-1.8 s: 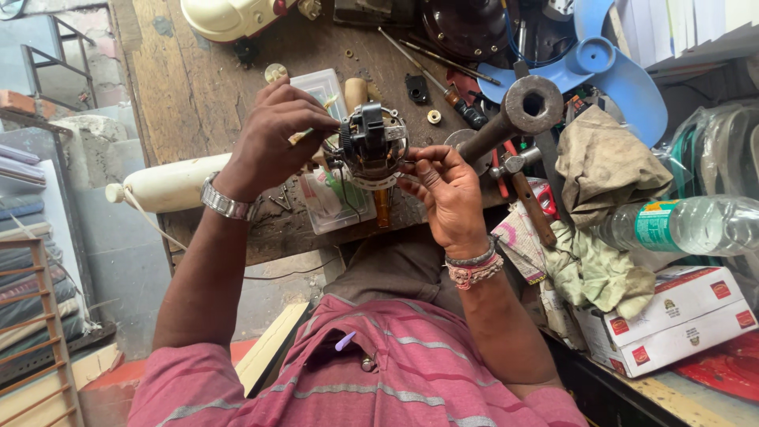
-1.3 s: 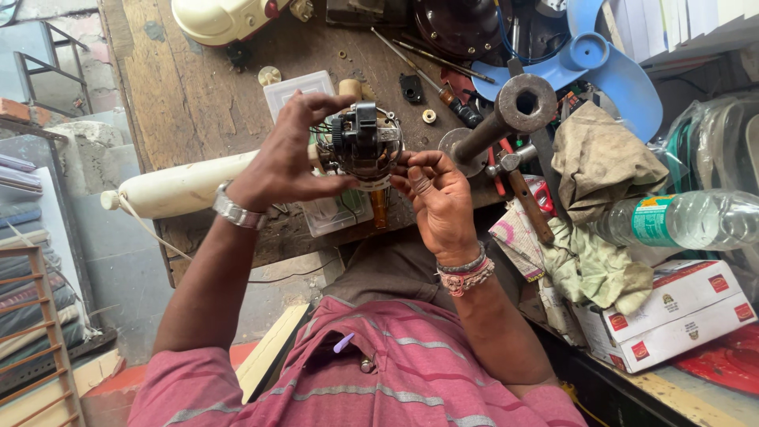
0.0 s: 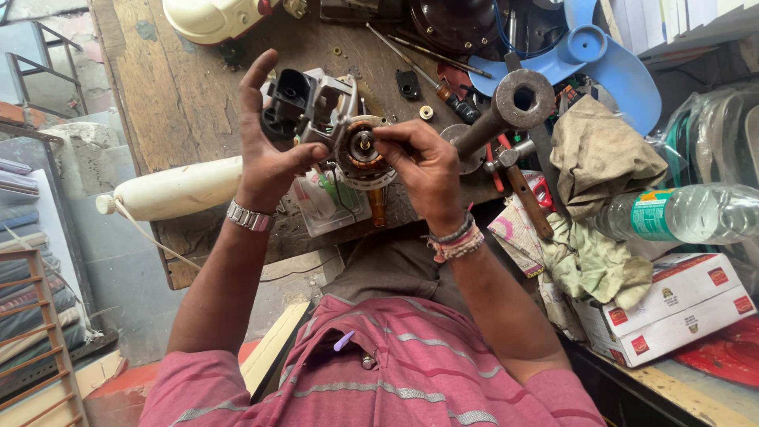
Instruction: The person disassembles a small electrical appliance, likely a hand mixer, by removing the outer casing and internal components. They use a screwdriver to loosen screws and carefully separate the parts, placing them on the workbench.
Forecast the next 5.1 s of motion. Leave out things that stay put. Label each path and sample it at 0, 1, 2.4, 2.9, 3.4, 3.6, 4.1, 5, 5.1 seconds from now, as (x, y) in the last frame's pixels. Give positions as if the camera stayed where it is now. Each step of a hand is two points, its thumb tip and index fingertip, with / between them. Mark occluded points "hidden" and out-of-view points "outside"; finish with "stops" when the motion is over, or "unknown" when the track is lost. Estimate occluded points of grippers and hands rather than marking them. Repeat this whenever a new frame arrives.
black and silver motor end cover with gearbox: (306, 109) (363, 140) stops
fan motor on cream plastic column: (243, 179) (248, 177) (257, 171) (246, 179) (237, 183) stops
small metal screw: hidden hidden hidden hidden (433, 147) (404, 116) (383, 114) hidden hidden
left hand: (325, 154)/(274, 58) (379, 182)/(357, 95) (380, 180)/(337, 76) (331, 163)/(263, 90) (333, 166)/(276, 93) (331, 167)/(278, 96) (332, 168)/(284, 99) (329, 164)/(276, 95) (329, 166)/(278, 95)
right hand: (378, 148)/(376, 134) (412, 161)/(416, 140) (414, 190)/(420, 168) (388, 198)/(390, 181) (434, 149)/(446, 139) (411, 109)/(420, 91) (385, 113)/(386, 105) (386, 213)/(385, 190) (389, 212)/(389, 191)

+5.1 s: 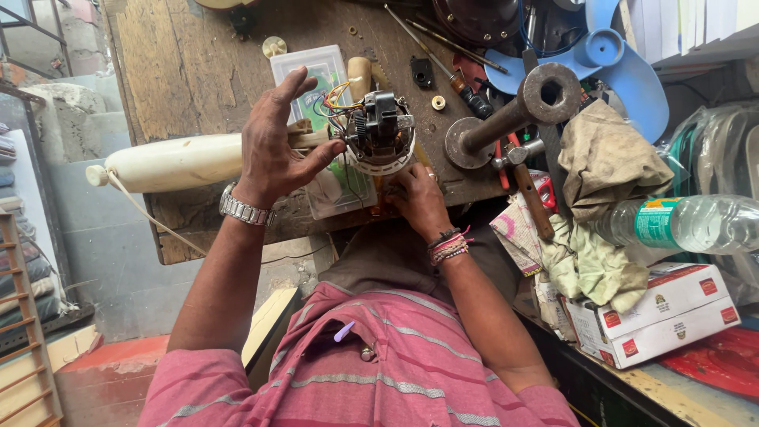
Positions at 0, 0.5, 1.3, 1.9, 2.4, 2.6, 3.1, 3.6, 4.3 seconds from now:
pale green rag: (594, 266) (594, 266) (594, 266) (594, 266) (594, 266) (585, 254) (524, 270) (566, 269) (539, 318)
small metal screw: hidden (393, 174) (351, 157) hidden hidden hidden hidden hidden hidden
left hand: (345, 147)/(299, 69) (344, 144)/(300, 70) (344, 145)/(297, 71) (341, 137)/(298, 70) (334, 134)/(295, 72) (311, 158)/(255, 118) (511, 254)/(526, 231) (568, 252)/(582, 234) (490, 285)/(491, 291)
right hand: (394, 200)/(395, 179) (407, 177)/(410, 166) (372, 179)/(358, 161) (385, 172)/(363, 144) (514, 212)/(531, 179) (567, 275)/(569, 246) (493, 298)/(499, 280) (518, 323)/(535, 306) (554, 328)/(546, 294)

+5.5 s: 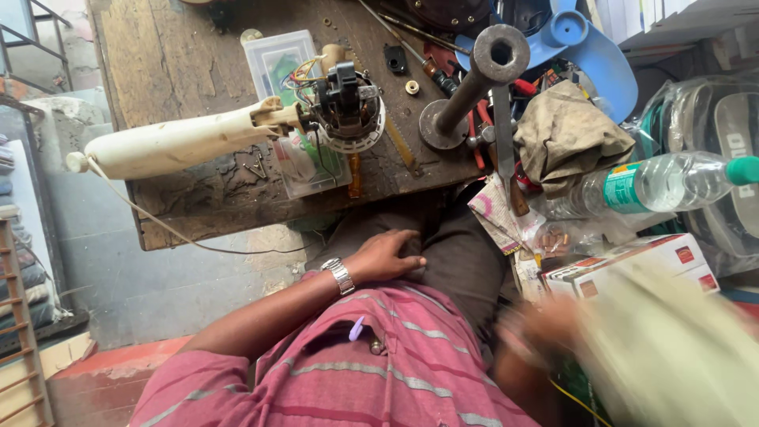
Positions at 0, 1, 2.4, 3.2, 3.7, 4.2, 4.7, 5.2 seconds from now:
pale green rag: (664, 350) (653, 353) (423, 207) stops
orange-handled screwdriver: (355, 174) (355, 174) (383, 158) (408, 1) outside outside outside outside
left hand: (425, 262)/(418, 230) (399, 284)/(397, 239) (375, 265)/(374, 251) (404, 82)/(421, 35) (372, 57)/(368, 44) (372, 55)/(368, 46) (377, 48)/(375, 42) (375, 41)/(375, 29)
right hand: (466, 266)/(470, 255) (466, 259)/(467, 241) (381, 195)/(384, 167) (481, 9)/outside outside outside outside outside

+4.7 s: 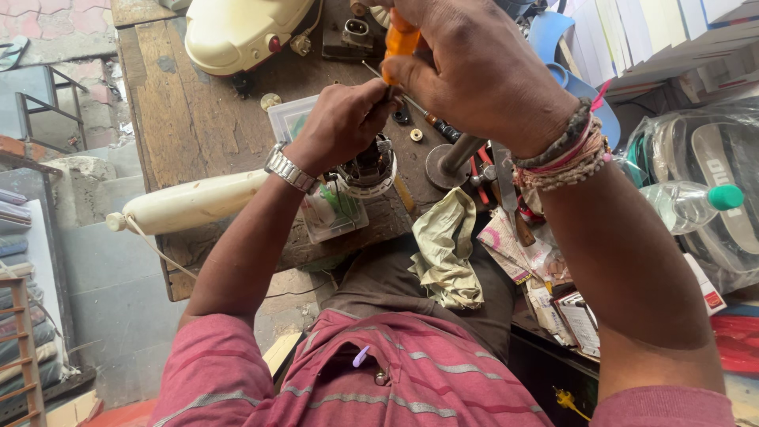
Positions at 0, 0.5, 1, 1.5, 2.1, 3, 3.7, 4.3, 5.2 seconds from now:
left hand: (393, 107)/(390, 102) (394, 103)/(393, 93) (396, 99)/(387, 87) (396, 106)/(390, 103) (397, 109)/(400, 100) (377, 147)/(374, 87) (332, 161)/(335, 122) (332, 171)/(325, 164) (349, 174)/(335, 138)
right hand: (392, 69)/(403, 24) (380, 56)/(384, 20) (377, 50)/outside (376, 58)/outside (378, 63)/(385, 30) (373, 70)/(365, 9) (362, 62)/(383, 3) (370, 66)/(381, 15) (389, 49)/(385, 4)

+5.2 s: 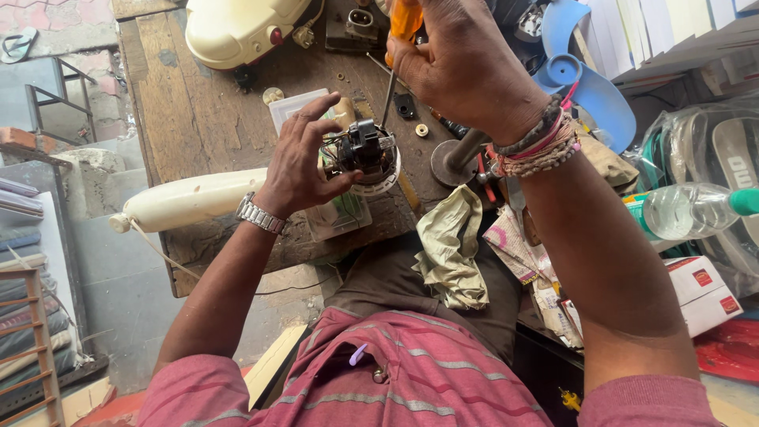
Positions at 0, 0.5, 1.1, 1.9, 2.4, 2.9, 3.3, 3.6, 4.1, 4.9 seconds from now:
right hand: (396, 43)/outside (379, 46)/outside (388, 45)/outside (378, 51)/outside (384, 37)/outside (371, 56)/outside (380, 41)/outside (377, 57)/outside (375, 56)/outside (376, 67)/outside

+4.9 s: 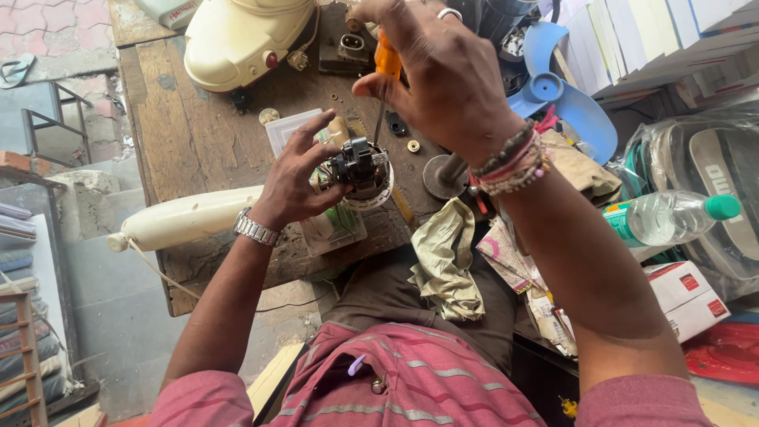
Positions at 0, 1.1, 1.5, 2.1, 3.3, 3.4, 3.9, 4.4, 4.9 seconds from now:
orange-handled screwdriver: (387, 74) (382, 75) (382, 78) (384, 72) (377, 105) (377, 112) (401, 90) (429, 127) (387, 138)
left hand: (342, 186)/(341, 155) (343, 186)/(342, 153) (344, 186)/(343, 152) (344, 186)/(343, 149) (346, 191)/(337, 154) (342, 194)/(339, 157) (341, 209)/(339, 146) (354, 193)/(339, 139) (355, 194)/(338, 143)
right hand: (368, 87)/(374, 13) (371, 82)/(352, 27) (359, 87)/(358, 32) (363, 64)/outside outside/(370, 18) outside/(358, 9) (382, 87)/(409, 18) (407, 137)/(461, 59) (375, 145)/(397, 72)

